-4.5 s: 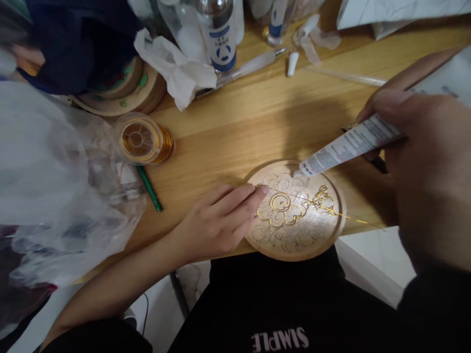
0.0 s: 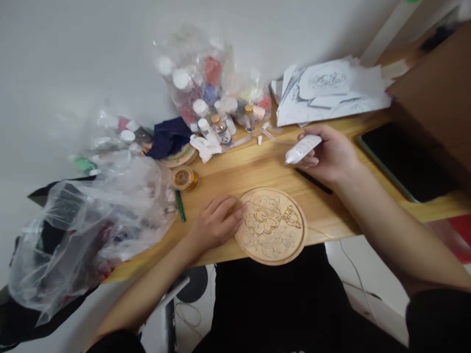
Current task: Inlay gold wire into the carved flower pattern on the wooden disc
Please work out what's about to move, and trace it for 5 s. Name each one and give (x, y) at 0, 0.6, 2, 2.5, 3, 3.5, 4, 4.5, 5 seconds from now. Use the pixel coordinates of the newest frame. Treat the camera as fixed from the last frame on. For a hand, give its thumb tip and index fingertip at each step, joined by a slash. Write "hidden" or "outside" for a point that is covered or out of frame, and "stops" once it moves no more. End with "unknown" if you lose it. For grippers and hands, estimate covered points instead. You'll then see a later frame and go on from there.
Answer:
white glue tube: (303, 148) (315, 136) (293, 154) (300, 129) (330, 121) (359, 130) (374, 130) (371, 127) (369, 126)
small white glue cap: (260, 140) hidden (242, 175) (188, 137) hidden hidden hidden hidden hidden
left hand: (241, 214)/(245, 209) (269, 145)/(264, 138) (251, 174)/(248, 168) (195, 137)/(202, 134) unknown
right hand: (301, 130)/(309, 139) (328, 114)/(328, 126) (295, 132)/(292, 144) (306, 57)/(284, 103) unknown

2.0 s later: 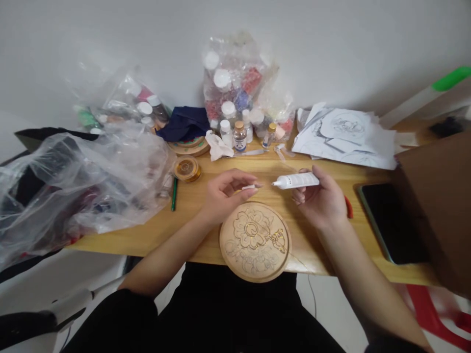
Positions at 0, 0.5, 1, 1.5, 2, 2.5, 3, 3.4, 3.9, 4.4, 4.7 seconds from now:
white glue tube: (297, 180) (316, 163) (353, 173) (379, 193) (394, 198) (390, 193) (387, 192) (389, 193) (387, 192) (384, 193) (363, 189)
small white glue cap: (249, 187) (232, 150) hidden hidden hidden hidden hidden hidden hidden (240, 196) (241, 188)
left hand: (258, 189)/(257, 183) (238, 152)/(246, 151) unknown
right hand: (310, 165)/(303, 174) (358, 114)/(319, 142) unknown

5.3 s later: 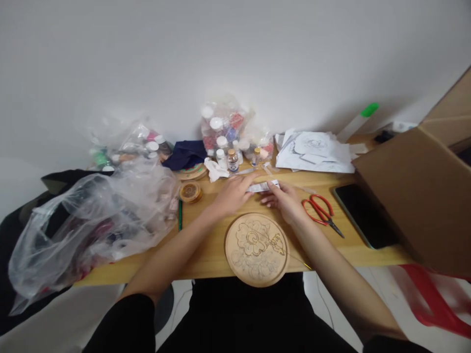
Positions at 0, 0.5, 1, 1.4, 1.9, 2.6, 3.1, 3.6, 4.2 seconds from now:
black tweezers: (294, 216) (294, 216) (287, 209) (290, 206) (276, 221) (268, 221) (264, 218) (257, 215) (269, 230)
left hand: (249, 190)/(259, 177) (243, 197)/(249, 189) (238, 230)/(242, 224) (236, 232)/(240, 225) (236, 231)/(240, 224) stops
right hand: (265, 179)/(268, 186) (302, 200)/(301, 203) (293, 220)/(294, 219) (294, 211)/(292, 200) (278, 226)/(272, 222) (262, 230)/(267, 232) (261, 227)/(267, 233) (264, 228)/(268, 237) (264, 231)/(268, 237)

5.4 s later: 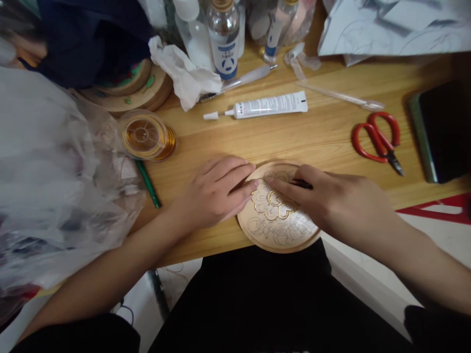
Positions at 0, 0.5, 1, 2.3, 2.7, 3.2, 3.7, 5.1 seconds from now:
black tweezers: (302, 183) (299, 184) (297, 185) (296, 185) (295, 186) (295, 186) (295, 185) (317, 221)
left hand: (251, 192)/(257, 184) (252, 192)/(256, 184) (248, 196)/(256, 183) (257, 220)/(262, 180) (254, 199)/(261, 181) stops
right hand: (302, 187)/(271, 180) (303, 183)/(272, 179) (290, 188)/(272, 182) (303, 186)/(274, 183) (299, 186)/(272, 182) (299, 186)/(273, 183) (293, 189)/(272, 181) (279, 198)/(276, 199)

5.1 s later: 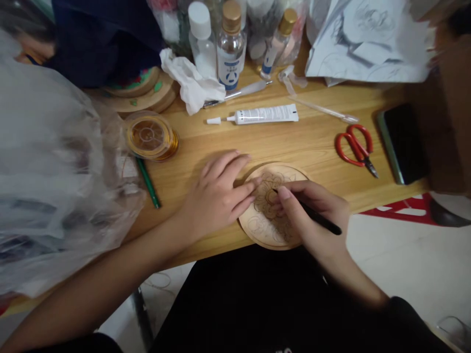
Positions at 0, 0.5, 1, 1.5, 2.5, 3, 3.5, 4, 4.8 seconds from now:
black tweezers: (313, 213) (300, 205) (288, 216) (285, 218) (301, 205) (303, 197) (290, 197) (279, 199) (286, 196)
right hand: (278, 194)/(275, 196) (277, 187)/(275, 176) (268, 204)/(260, 192) (267, 205)/(259, 196) (277, 197)/(265, 184) (275, 181)/(272, 170) (269, 181)/(267, 165) (260, 186)/(255, 165) (266, 192)/(246, 173)

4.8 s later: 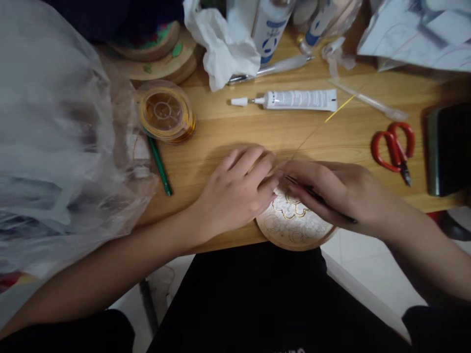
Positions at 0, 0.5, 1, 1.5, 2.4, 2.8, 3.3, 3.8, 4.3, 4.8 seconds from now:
black tweezers: (320, 200) (327, 200) (359, 198) (404, 194) (318, 170) (316, 171) (314, 169) (316, 168) (321, 167) (337, 171)
gold wire strand: (318, 127) (345, 115) (314, 134) (333, 132) (401, 91) (395, 97) (376, 108) (372, 111) (374, 116) (396, 143)
right hand: (293, 192)/(275, 168) (297, 188)/(288, 171) (301, 192)/(278, 185) (353, 191)/(323, 179) (301, 160)/(283, 157) (297, 159)/(284, 159) (292, 161)/(290, 159) (295, 162)/(288, 162) (298, 162)/(289, 159) (321, 160)/(310, 159)

